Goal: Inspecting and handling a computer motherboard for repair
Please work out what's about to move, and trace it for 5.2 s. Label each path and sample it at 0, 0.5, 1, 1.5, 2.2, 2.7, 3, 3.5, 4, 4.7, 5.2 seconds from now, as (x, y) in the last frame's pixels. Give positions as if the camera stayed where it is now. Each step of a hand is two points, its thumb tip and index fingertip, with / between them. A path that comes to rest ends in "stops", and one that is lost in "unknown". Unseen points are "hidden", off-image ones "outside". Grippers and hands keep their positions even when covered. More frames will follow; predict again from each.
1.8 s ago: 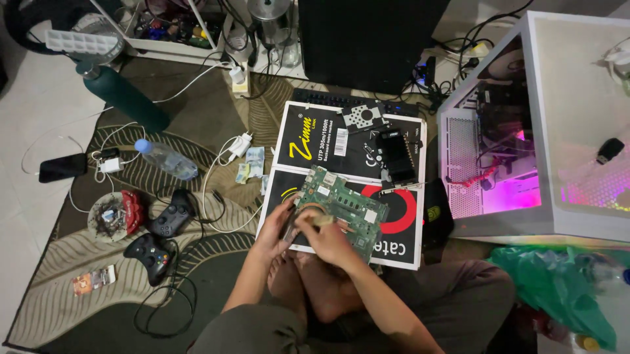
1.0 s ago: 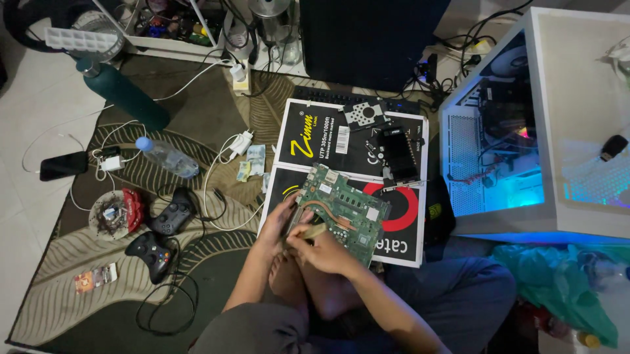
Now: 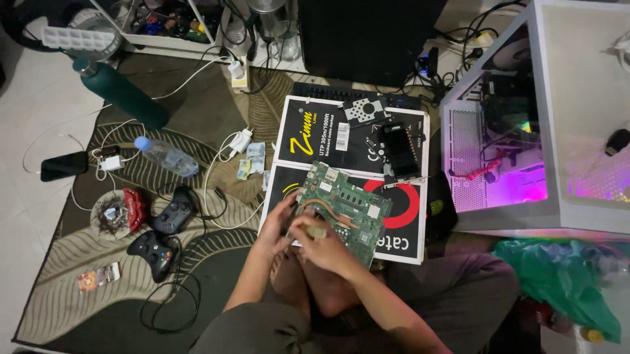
small wooden-handled brush: (313, 231) (310, 235) (319, 222) (321, 222) (325, 217) (316, 226) (324, 218) (319, 227) (313, 234) (318, 230) (323, 221)
right hand: (293, 228)/(289, 226) (288, 239)/(282, 240) (298, 219)/(294, 219) (300, 218)/(298, 218) (302, 215)/(298, 211) (293, 222)/(290, 220) (300, 212)/(296, 209) (297, 226)/(293, 224) (291, 237)/(285, 237) (296, 230)/(289, 228) (300, 220)/(296, 217)

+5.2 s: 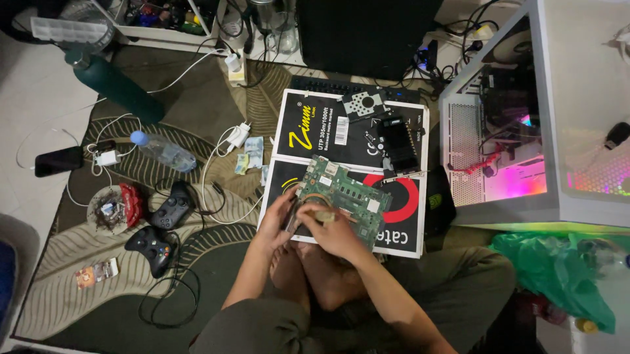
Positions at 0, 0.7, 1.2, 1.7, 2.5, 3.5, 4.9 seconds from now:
small wooden-handled brush: (323, 216) (324, 215) (317, 222) (311, 231) (311, 226) (315, 224) (323, 212)
right hand: (300, 215)/(296, 212) (299, 211)/(296, 209) (294, 221)/(289, 219) (287, 234)/(282, 235) (289, 230)/(283, 230) (292, 226)/(285, 222) (300, 212)/(296, 209)

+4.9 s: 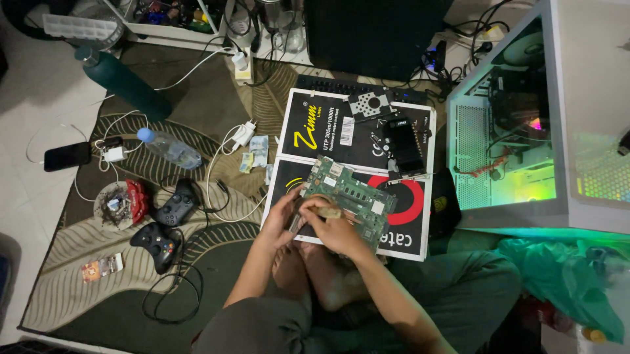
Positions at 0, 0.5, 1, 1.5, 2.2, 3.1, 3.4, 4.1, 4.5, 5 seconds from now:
small wooden-handled brush: (327, 212) (317, 226) (319, 222) (326, 217) stops
right hand: (304, 212)/(299, 208) (294, 234)/(286, 232) (295, 227)/(290, 225) (299, 217)/(294, 215) stops

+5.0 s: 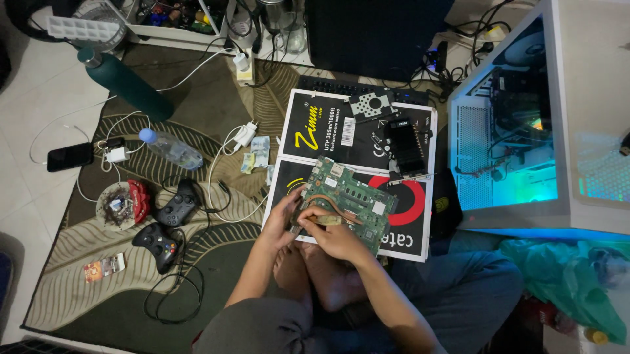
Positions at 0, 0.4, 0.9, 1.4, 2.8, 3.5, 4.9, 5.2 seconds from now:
small wooden-handled brush: (327, 220) (327, 220) (327, 220) (327, 219) (326, 220) (326, 220) (621, 200) (623, 256)
right hand: (300, 220)/(294, 218) (301, 219)/(295, 218) (300, 220)/(295, 218) (300, 219)/(295, 217) (298, 219)/(293, 217) (299, 220)/(294, 218) (567, 245)/(541, 255) (573, 247)/(545, 260)

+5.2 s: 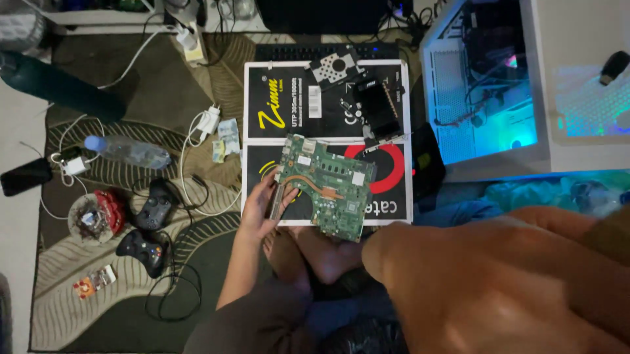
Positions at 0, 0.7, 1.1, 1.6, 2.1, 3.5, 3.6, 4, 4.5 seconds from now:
small wooden-handled brush: (610, 231) (601, 229) (594, 218) (576, 222) (545, 207) (299, 215) (300, 213) (303, 207) (296, 207)
right hand: (553, 229)/(523, 237) (450, 167)/(445, 178) (462, 181)/(454, 193) (584, 260)/(551, 283) (544, 279)/(573, 283) (275, 221)/(268, 214) (273, 225)/(266, 219) (277, 213)/(267, 209) (273, 213)/(264, 201)

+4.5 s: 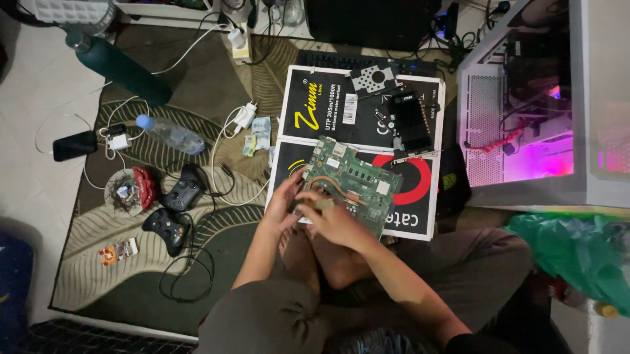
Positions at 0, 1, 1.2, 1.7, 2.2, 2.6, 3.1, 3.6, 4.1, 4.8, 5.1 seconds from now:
small wooden-handled brush: (322, 205) (326, 200) (330, 196) (329, 197) (323, 205) (326, 199) (336, 189) (328, 199) stops
right hand: (300, 207)/(293, 195) (301, 200)/(295, 187) (305, 200)/(296, 190) (304, 198)/(299, 186) (299, 211)/(290, 203) (299, 208)/(292, 200) (309, 191)/(302, 180) (303, 202)/(296, 190) stops

